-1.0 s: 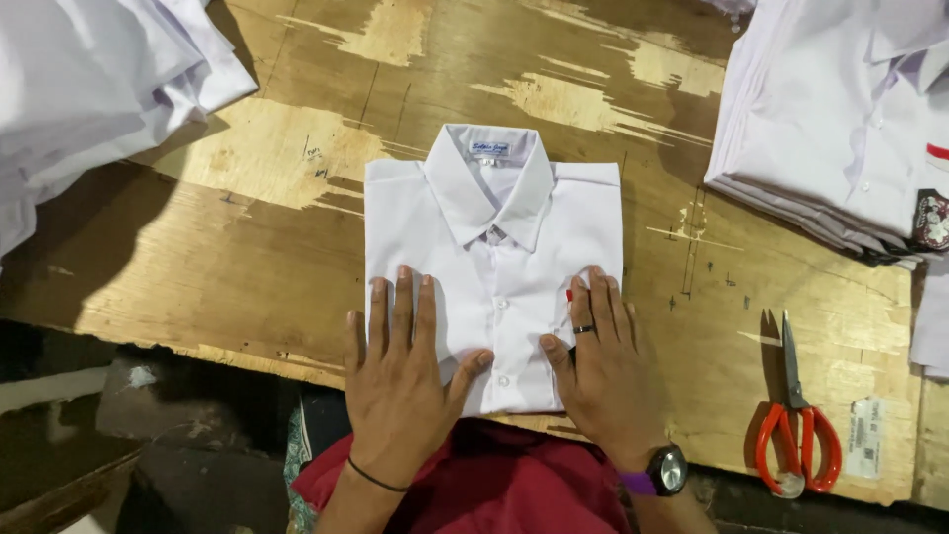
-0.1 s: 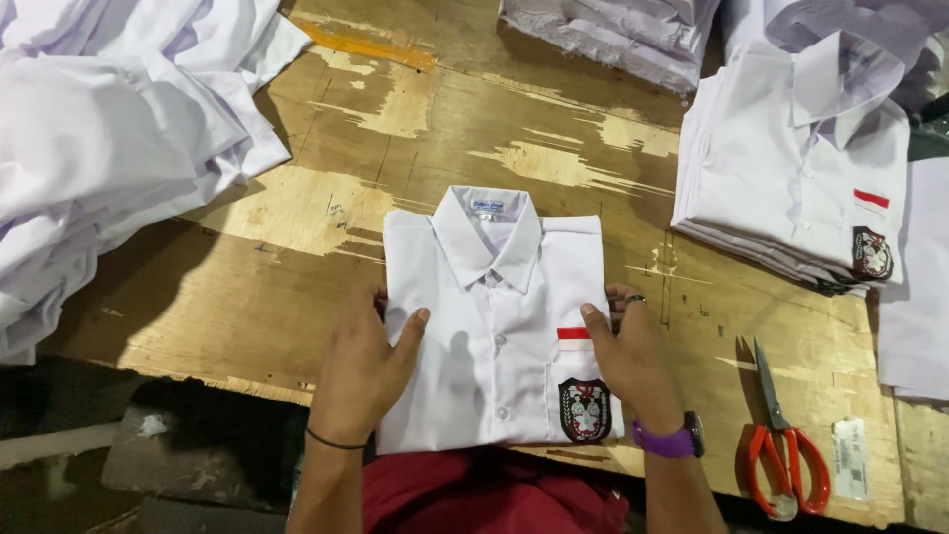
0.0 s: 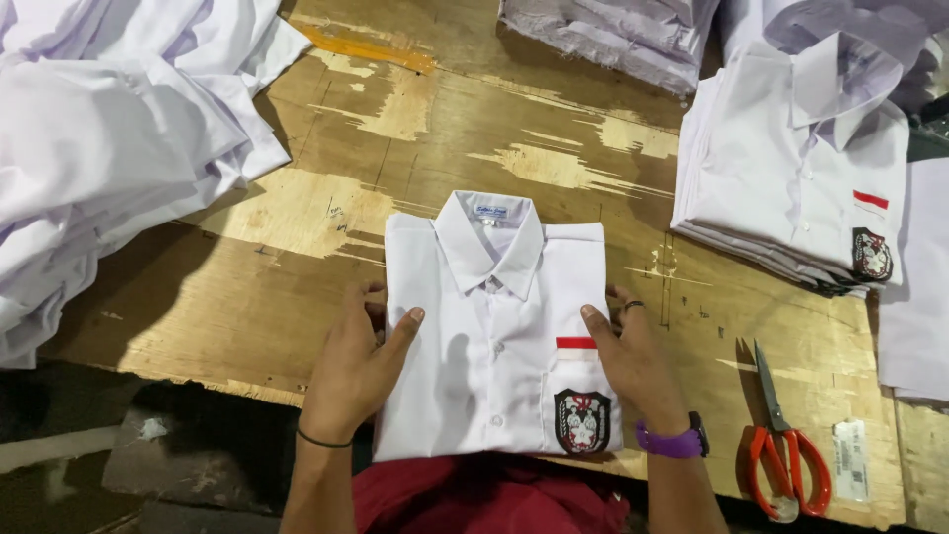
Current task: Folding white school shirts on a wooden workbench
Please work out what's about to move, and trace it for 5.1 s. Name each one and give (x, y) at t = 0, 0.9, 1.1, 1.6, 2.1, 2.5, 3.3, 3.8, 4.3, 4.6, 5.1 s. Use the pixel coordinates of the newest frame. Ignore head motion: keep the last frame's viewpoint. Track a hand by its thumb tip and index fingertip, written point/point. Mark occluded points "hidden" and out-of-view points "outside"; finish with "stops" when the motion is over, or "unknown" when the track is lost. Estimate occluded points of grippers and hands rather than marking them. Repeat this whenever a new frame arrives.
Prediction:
folded white school shirt with badge: (494, 334) (498, 282) (496, 333) (484, 321) (485, 320) (488, 313) (489, 319) stops
left hand: (416, 312)/(390, 293) (361, 284)/(381, 285) (361, 300)/(380, 298) (391, 310)/(374, 289) (393, 261)/(379, 259) (380, 252)/(367, 238) (395, 284)/(374, 251) (395, 283)/(375, 251) (398, 275)/(378, 277) (395, 277)/(374, 313) (398, 291)/(384, 306)
right hand: (584, 305)/(600, 288) (645, 285)/(624, 293) (648, 302)/(629, 304) (599, 299)/(615, 278) (581, 278)/(586, 276) (590, 272)/(593, 266) (587, 279)/(588, 282) (587, 280)/(587, 283) stops

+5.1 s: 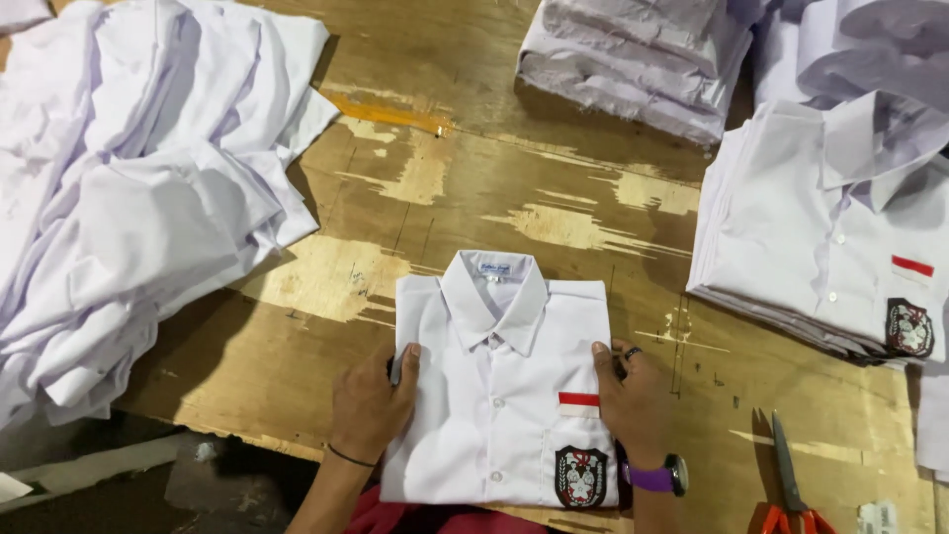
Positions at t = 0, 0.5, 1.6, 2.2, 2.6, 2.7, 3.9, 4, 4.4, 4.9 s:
folded white school shirt with badge: (500, 386) (499, 380) (508, 370) (835, 225) (832, 221) (829, 221) (838, 210) stops
left hand: (414, 352)/(403, 362) (410, 339)/(396, 353) (424, 316)/(425, 329) (768, 129)/(734, 155) (777, 145)/(755, 164) (772, 148)/(751, 164) (460, 254)/(458, 220) stops
right hand: (599, 344)/(595, 348) (603, 341)/(603, 354) (617, 336)/(616, 344) outside outside (943, 221)/(937, 233) (569, 269)/(592, 243) stops

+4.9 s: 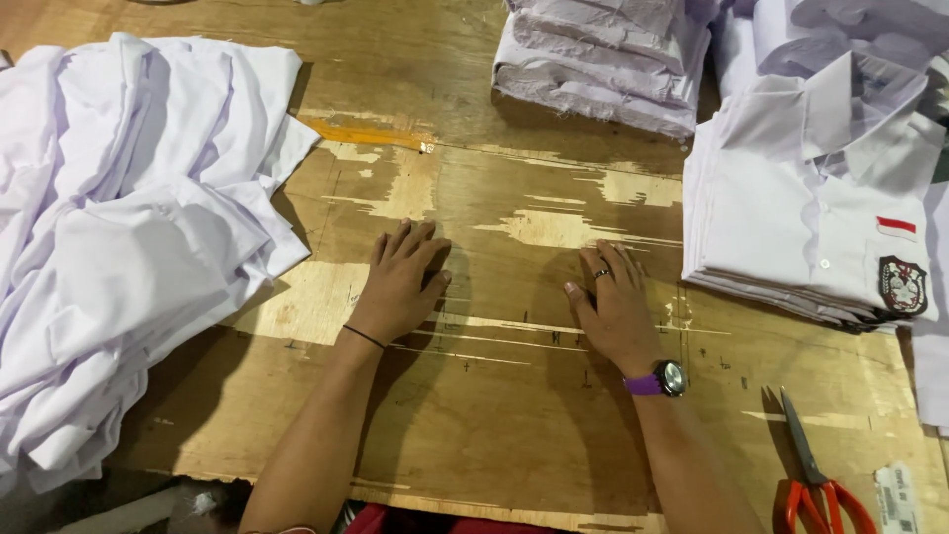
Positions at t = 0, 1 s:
left hand: (447, 278)/(449, 246) (95, 379)/(75, 289)
right hand: (567, 285)/(579, 251) (228, 366)/(239, 359)

